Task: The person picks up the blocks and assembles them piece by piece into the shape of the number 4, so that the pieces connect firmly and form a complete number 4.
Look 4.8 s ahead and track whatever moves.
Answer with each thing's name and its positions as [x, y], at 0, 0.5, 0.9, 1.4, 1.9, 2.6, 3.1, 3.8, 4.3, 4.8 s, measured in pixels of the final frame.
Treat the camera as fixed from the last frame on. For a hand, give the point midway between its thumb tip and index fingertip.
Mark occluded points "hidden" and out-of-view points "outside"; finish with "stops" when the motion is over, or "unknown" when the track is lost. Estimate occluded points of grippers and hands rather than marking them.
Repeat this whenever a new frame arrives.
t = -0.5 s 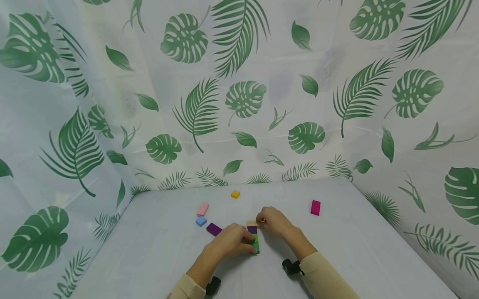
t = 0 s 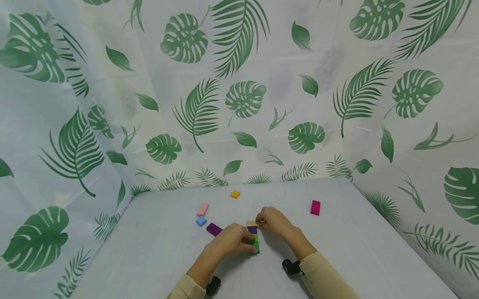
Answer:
left hand: [264, 246] [264, 247] [264, 247] [260, 237] [239, 222] [227, 221] [227, 228] stops

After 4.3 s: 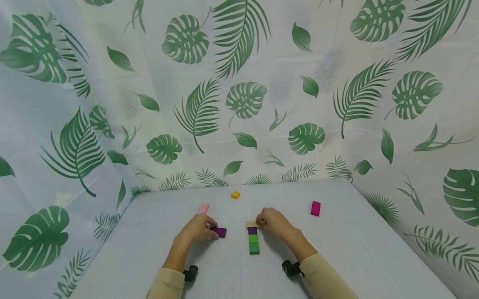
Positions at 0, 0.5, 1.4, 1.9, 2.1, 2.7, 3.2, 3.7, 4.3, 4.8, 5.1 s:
long purple block: [218, 232] [219, 232] [222, 231] [223, 230] [223, 229] [227, 226] [228, 225] [231, 224] stops
left hand: [226, 231] [227, 231] [229, 230] [230, 229] [230, 229] [233, 225] [234, 224] [237, 222] stops

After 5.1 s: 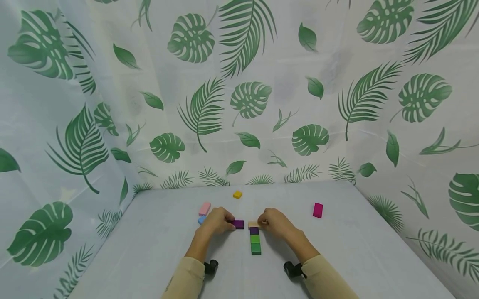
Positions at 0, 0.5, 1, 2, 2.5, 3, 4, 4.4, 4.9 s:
left hand: [243, 224] [245, 224] [245, 224] [247, 224] [248, 225] [248, 225] [239, 211] [228, 208] [225, 209]

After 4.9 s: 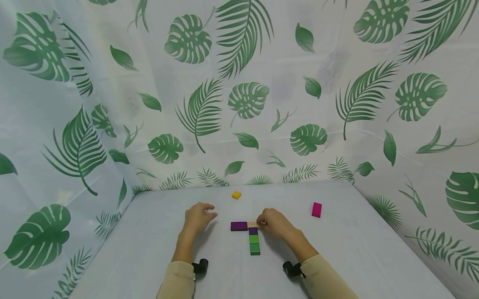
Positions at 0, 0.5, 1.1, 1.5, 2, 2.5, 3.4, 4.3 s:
light blue block: [202, 222] [202, 222] [202, 222] [203, 222] [205, 222] [207, 222] [212, 222] [217, 222]
left hand: [224, 210] [217, 212] [214, 213] [215, 218] [216, 221] [216, 220] [220, 220] [226, 220]

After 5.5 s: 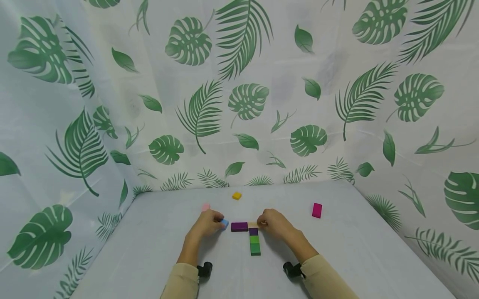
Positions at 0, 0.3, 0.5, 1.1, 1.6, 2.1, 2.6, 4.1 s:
left hand: [232, 221] [234, 221] [234, 221] [235, 221] [235, 221] [235, 221] [235, 221] [216, 206]

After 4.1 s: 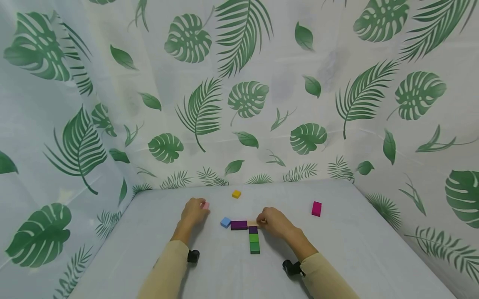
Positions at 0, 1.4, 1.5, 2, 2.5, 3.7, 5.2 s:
light pink block: [206, 206] [208, 208] [209, 208] [213, 208] [216, 207] [223, 208] [230, 210]
left hand: [215, 204] [216, 207] [217, 207] [221, 205] [225, 205] [232, 205] [240, 206]

